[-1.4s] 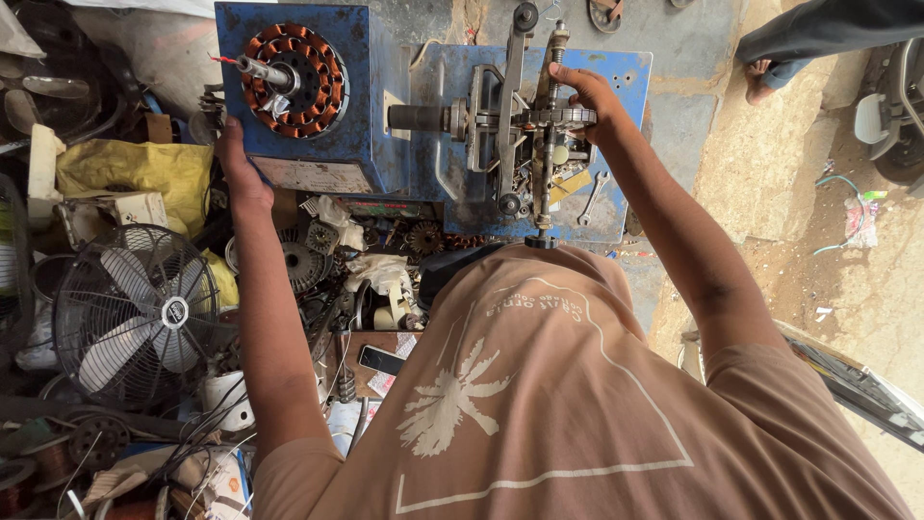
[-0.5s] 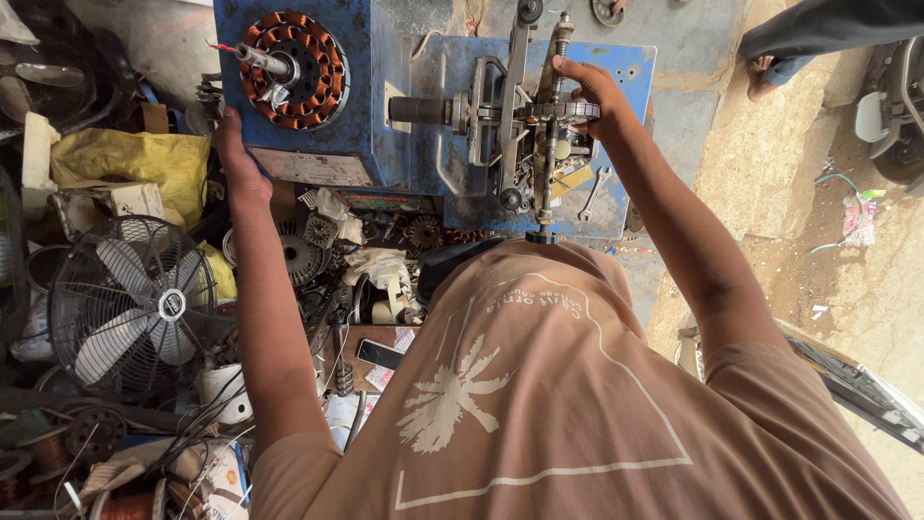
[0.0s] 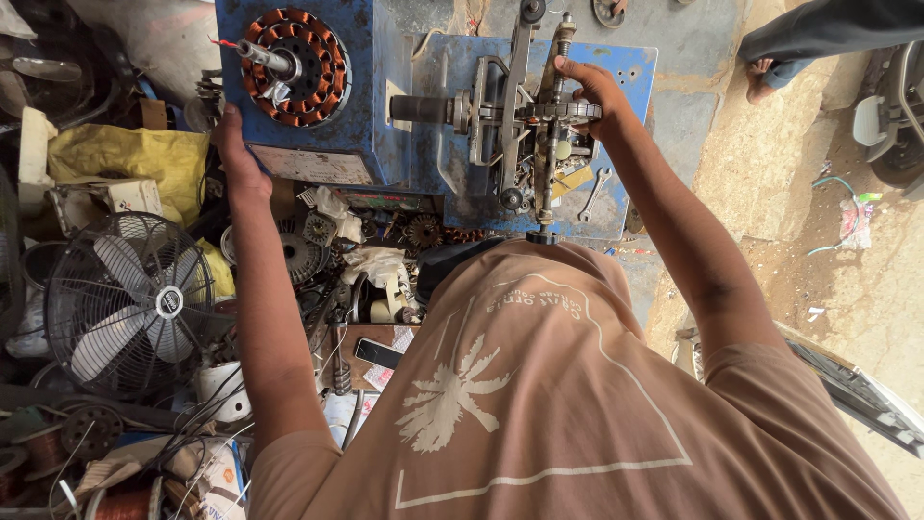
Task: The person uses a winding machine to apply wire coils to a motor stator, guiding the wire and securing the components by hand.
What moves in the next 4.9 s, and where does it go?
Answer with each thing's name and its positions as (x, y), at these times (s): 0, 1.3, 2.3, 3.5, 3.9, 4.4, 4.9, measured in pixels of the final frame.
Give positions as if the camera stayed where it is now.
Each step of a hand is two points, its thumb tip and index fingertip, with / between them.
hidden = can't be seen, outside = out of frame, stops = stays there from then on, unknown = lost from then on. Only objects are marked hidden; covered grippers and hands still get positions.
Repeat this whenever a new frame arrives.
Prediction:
small steel stator with partial copper windings: (570, 110) (569, 109) (571, 110) (565, 118) (554, 120) (553, 107) (553, 128)
left hand: (226, 111)/(238, 96) (228, 111)/(240, 97) (228, 110)/(240, 95) (224, 124)/(234, 113) (221, 117)/(229, 98) (237, 117)/(239, 103) (233, 124)/(211, 108)
right hand: (562, 61)/(563, 75) (562, 58)/(559, 74) (564, 60)/(561, 71) (562, 74)/(555, 81) (553, 75)/(553, 85) (555, 63)/(556, 71) (556, 140)/(577, 127)

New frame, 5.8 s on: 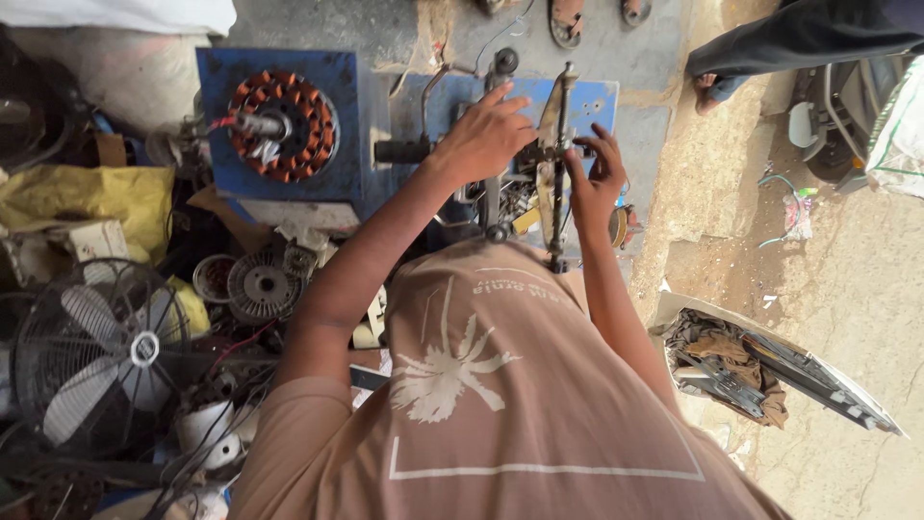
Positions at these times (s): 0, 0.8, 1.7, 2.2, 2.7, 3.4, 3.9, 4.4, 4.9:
small steel stator with partial copper windings: (559, 152) (565, 145) (565, 138) (566, 137) (564, 140) (569, 142) (579, 147) stops
left hand: (520, 131)/(536, 133) (551, 118)/(545, 134) (550, 118)/(547, 123) (552, 115)/(551, 121) (553, 118)/(540, 118) (546, 159)/(542, 147) (533, 204)/(534, 205) (543, 101)/(537, 105) (534, 81)/(531, 89)
right hand: (568, 154)/(577, 140) (564, 159)/(569, 165) (557, 154)/(572, 159) (552, 152)/(572, 157) (554, 155)/(572, 158) (582, 129)/(565, 132) (566, 170)/(566, 154) (577, 175)/(586, 159) (615, 137)/(605, 140)

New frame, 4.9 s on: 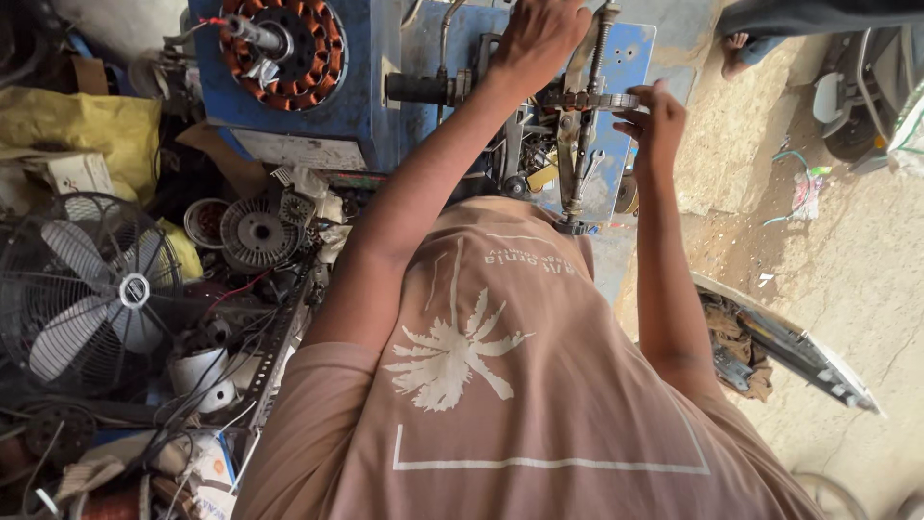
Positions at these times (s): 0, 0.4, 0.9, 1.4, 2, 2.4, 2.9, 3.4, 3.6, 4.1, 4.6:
small steel stator with partial copper windings: (603, 101) (589, 98) (565, 101) (560, 99) (564, 91) (578, 99) (578, 99) (574, 88) stops
right hand: (642, 92)/(631, 94) (595, 106)/(607, 92) (584, 108)/(569, 96) (568, 103)/(564, 93) (552, 93)/(548, 92) (669, 21)/(631, 29) (698, 38)/(661, 36) (596, 34)/(582, 53) (591, 28)/(575, 48) (587, 22)/(572, 37) (589, 20)/(571, 36)

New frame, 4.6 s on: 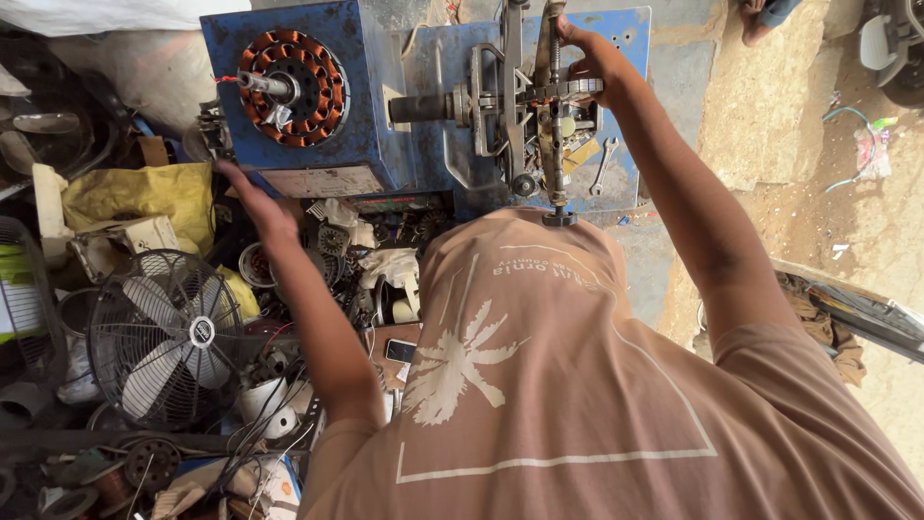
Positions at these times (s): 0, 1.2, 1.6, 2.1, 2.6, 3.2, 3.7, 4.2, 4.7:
left hand: (224, 174)/(228, 164) (231, 143)/(235, 132) stops

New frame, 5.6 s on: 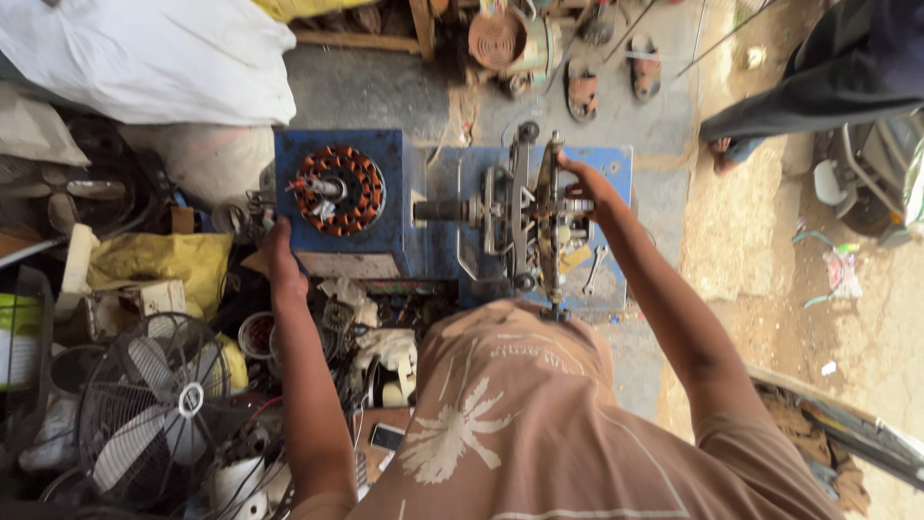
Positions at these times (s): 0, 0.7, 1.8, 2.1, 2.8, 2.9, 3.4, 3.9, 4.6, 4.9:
small steel stator with partial copper windings: (566, 207) (560, 203) (563, 201) (563, 201) (560, 202) (560, 201) (559, 194) (552, 192) stops
left hand: (280, 222)/(289, 215) (278, 219)/(282, 212) (282, 216)/(278, 212) (281, 218)/(278, 214) (279, 221)/(280, 215) (279, 220)/(279, 214) (278, 209)/(282, 207) (268, 210)/(270, 202) (265, 216)/(277, 213) (263, 215)/(274, 210)
right hand: (563, 159)/(561, 168) (558, 154)/(561, 166) (562, 153)/(559, 165) (561, 153)/(561, 165) (559, 155)/(559, 166) (559, 154)/(559, 165) (557, 146)/(554, 159) (550, 148)/(547, 162) (547, 149)/(543, 160) (545, 150)/(541, 167)

